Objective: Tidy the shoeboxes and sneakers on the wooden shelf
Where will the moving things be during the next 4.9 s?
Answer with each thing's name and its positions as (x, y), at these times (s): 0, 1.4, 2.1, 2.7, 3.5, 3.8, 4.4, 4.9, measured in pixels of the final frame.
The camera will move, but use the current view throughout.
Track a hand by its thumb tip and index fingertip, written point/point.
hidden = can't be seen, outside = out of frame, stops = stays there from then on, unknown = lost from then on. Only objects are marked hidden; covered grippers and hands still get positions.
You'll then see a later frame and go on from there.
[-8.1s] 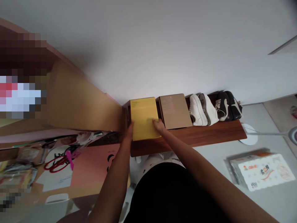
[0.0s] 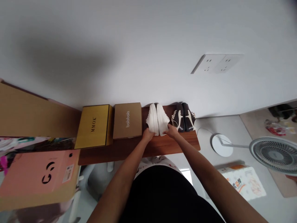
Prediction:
yellow shoebox: (94, 126) (94, 126) (94, 126) (94, 126) (94, 126) (94, 126) (95, 126) (85, 125)
left hand: (155, 134)/(152, 131) (156, 128)/(157, 130) (170, 136)/(171, 130) (182, 132)/(180, 128) (183, 129)/(183, 127) (182, 122)/(181, 122) (89, 145)/(91, 147) (89, 154)/(89, 152)
right hand: (164, 133)/(166, 130) (160, 130)/(159, 129) (184, 130)/(185, 125) (188, 129)/(190, 128) (187, 126)/(186, 124) (182, 124)/(182, 120) (136, 133)/(135, 138) (120, 143)/(135, 138)

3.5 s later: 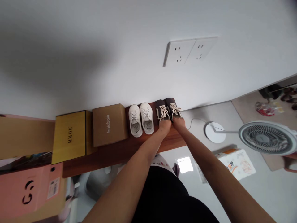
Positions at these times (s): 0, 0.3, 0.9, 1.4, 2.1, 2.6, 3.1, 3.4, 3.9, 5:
yellow shoebox: (71, 136) (71, 136) (73, 137) (59, 138) (73, 136) stops
left hand: (169, 126)/(170, 124) (165, 121)/(165, 120) (68, 158)/(71, 159) (67, 169)/(66, 167) (86, 165)/(91, 158) (124, 156)/(127, 147) (137, 132)/(139, 133) (132, 132)/(133, 136) (141, 130)/(134, 128) (165, 119)/(167, 119)
right hand: (174, 123)/(173, 121) (166, 123)/(167, 118) (119, 138)/(119, 142) (99, 153)/(115, 145) (109, 148)/(107, 147) (142, 143)/(144, 136) (153, 129)/(154, 128) (156, 127)/(156, 131) (158, 127)/(157, 129) (187, 115)/(183, 119)

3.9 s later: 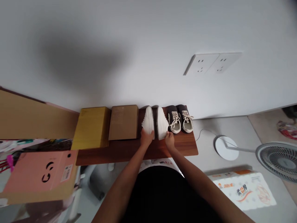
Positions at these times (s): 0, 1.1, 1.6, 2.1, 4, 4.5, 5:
yellow shoebox: (91, 128) (91, 128) (91, 128) (91, 128) hidden (91, 129) (84, 130)
black sneaker with cream laces: (185, 118) (192, 118) (188, 119) (185, 121) stops
left hand: (151, 132)/(144, 129) (176, 124)/(177, 125) (164, 133)/(163, 129) (117, 151)/(119, 147) unknown
right hand: (168, 131)/(166, 133) (199, 123)/(194, 127) (194, 126)/(191, 129) unknown

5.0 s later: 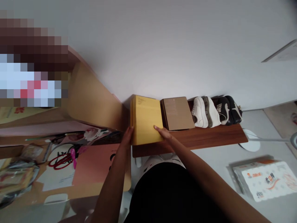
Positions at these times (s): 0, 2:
left hand: (133, 126)/(135, 126) (139, 130)/(136, 127)

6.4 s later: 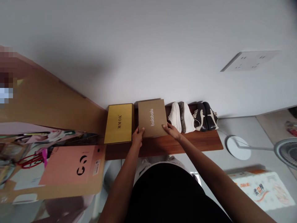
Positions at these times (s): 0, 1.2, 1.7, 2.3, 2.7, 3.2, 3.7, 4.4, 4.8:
left hand: (144, 128)/(141, 126) (154, 126)/(149, 122) (177, 132)/(174, 128) (180, 131)/(178, 129) (179, 127)/(179, 128) (177, 127)/(176, 127) (200, 131)/(197, 125) (203, 127)/(202, 126) (204, 127)/(203, 126)
right hand: (163, 126)/(163, 123) (180, 125)/(181, 122) (187, 132)/(189, 126) (186, 131)/(186, 128) (184, 130)/(183, 127) (184, 128)/(181, 126) (210, 125)/(213, 123) (210, 128)/(210, 126) (208, 126)/(208, 125)

